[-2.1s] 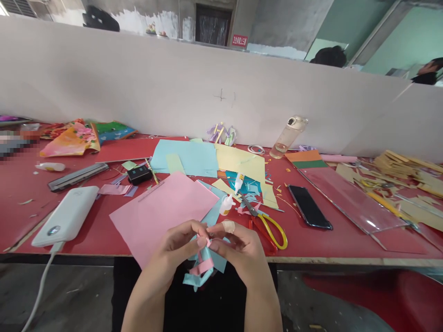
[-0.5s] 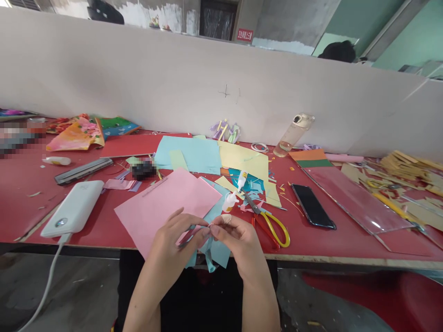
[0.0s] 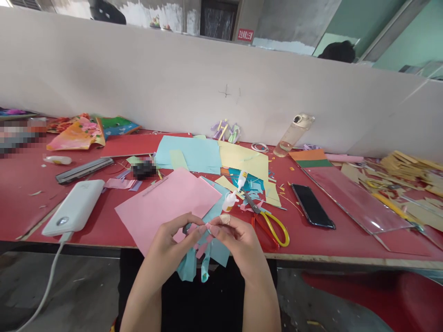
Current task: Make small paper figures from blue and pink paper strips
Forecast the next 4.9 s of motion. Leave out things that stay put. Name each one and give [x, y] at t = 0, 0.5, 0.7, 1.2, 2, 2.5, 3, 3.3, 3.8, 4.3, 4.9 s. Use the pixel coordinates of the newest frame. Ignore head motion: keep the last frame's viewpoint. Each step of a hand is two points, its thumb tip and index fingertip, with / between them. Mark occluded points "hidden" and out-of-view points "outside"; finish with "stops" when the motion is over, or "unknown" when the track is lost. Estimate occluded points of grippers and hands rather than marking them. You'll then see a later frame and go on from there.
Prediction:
blue and pink paper strip figure: [197, 252] [198, 253] [197, 257] [205, 267] [197, 269] [203, 241] [199, 232] [198, 229] [206, 252] [207, 262] [205, 232]
left hand: [206, 223]/[206, 231] [205, 222]/[205, 231] [209, 225]/[205, 234] [218, 233]/[212, 245] [206, 228]/[206, 226] [208, 233]/[212, 230] [205, 223]/[206, 220] [202, 221]/[202, 218] [209, 229]/[200, 229] [217, 239]/[210, 238] [209, 227]/[212, 222]
right hand: [208, 224]/[208, 228] [208, 225]/[209, 228] [209, 228]/[210, 229] [214, 239]/[212, 236] [211, 252]/[217, 252] [214, 228]/[218, 232] [212, 223]/[212, 223] [212, 219]/[212, 222] [212, 235]/[215, 237] [214, 249]/[213, 243] [215, 222]/[214, 220]

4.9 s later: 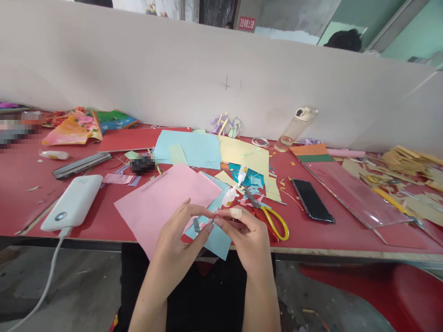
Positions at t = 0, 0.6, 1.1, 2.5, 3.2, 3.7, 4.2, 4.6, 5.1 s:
blue and pink paper strip figure: [204, 227] [211, 232] [210, 241] [206, 258] [208, 243] [208, 248] [207, 264] [205, 246] [208, 239]
left hand: [208, 222]/[211, 217] [205, 219]/[206, 212] [207, 225]/[204, 216] [208, 236]/[206, 229] [202, 221]/[199, 217] [205, 222]/[197, 221] [208, 232]/[201, 230] [205, 230]/[203, 228] [198, 224]/[201, 218]
right hand: [214, 217]/[213, 215] [213, 218]/[211, 220] [215, 223]/[212, 228] [206, 243]/[209, 238] [205, 220]/[204, 224] [208, 225]/[209, 228] [208, 241]/[204, 236] [205, 234]/[207, 235] [205, 223]/[207, 228]

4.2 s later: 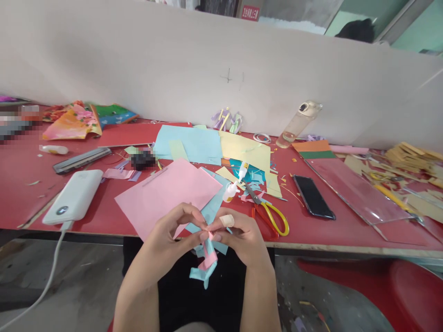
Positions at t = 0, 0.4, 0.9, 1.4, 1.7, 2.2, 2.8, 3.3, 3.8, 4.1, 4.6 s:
blue and pink paper strip figure: [207, 258] [206, 240] [209, 234] [208, 245] [208, 260] [206, 257] [206, 231] [207, 242] [205, 255] [204, 251] [197, 259]
left hand: [209, 227]/[201, 225] [205, 225]/[203, 223] [199, 219]/[201, 213] [202, 218]/[197, 217] [208, 225]/[200, 223] [214, 229]/[209, 218] [207, 226]/[207, 216] [205, 218]/[201, 216] [208, 226]/[200, 219] [208, 231]/[205, 226] [209, 232]/[202, 230]
right hand: [208, 236]/[205, 231] [205, 228]/[207, 230] [206, 217]/[208, 223] [208, 219]/[210, 222] [209, 231]/[208, 227] [211, 233]/[210, 230] [209, 223]/[212, 222] [206, 220]/[206, 222] [208, 233]/[201, 230] [211, 237]/[209, 239] [207, 240]/[208, 240]

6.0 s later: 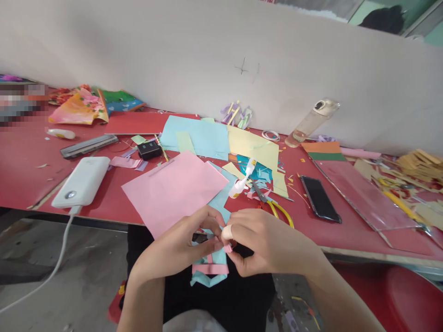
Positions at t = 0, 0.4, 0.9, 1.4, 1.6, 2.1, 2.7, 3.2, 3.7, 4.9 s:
blue and pink paper strip figure: [210, 266] [213, 266] [216, 268] [216, 262] [217, 261] [216, 266] [214, 262] [215, 261] [210, 259] [214, 248]
left hand: [224, 240]/[225, 233] [225, 241]/[225, 231] [227, 245]/[227, 230] [225, 239]/[222, 225] [225, 241]/[224, 226] [226, 246]/[226, 230] [229, 247]/[223, 228] [231, 246]/[223, 227] [226, 240]/[221, 225] [227, 224]/[222, 227]
right hand: [236, 243]/[231, 247] [237, 245]/[232, 249] [239, 247]/[233, 248] [236, 239]/[229, 241] [237, 240]/[231, 244] [238, 249]/[234, 252] [238, 249]/[234, 248] [238, 247]/[234, 246] [231, 243]/[228, 241] [232, 222]/[233, 222]

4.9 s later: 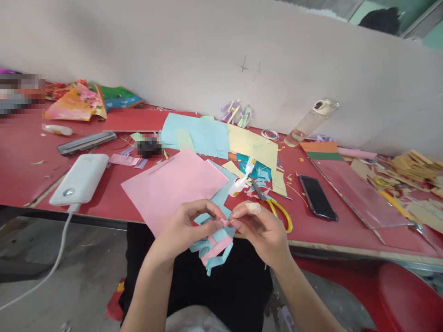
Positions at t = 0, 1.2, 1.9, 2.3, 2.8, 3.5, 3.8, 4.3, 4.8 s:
blue and pink paper strip figure: [215, 245] [216, 230] [224, 243] [225, 241] [227, 243] [227, 248] [227, 244] [220, 232] [216, 231]
scissors with red and yellow handles: [267, 201] [292, 209] [258, 262] [256, 259] [259, 259] [260, 243] [257, 237] [236, 214] [232, 204]
left hand: [228, 221]/[223, 224] [218, 203]/[212, 207] [226, 210]/[221, 213] [226, 211]/[220, 214] [229, 212]/[224, 213] [234, 221]/[228, 219] [232, 216]/[226, 216] [221, 203]/[215, 206] [215, 203]/[210, 205]
right hand: [233, 219]/[234, 219] [289, 213]/[299, 205] [237, 270]/[242, 241] [237, 273]/[243, 239] [239, 266]/[247, 244] [244, 253]/[257, 228] [248, 241]/[255, 225] [239, 221]/[240, 208] [250, 184]/[249, 184]

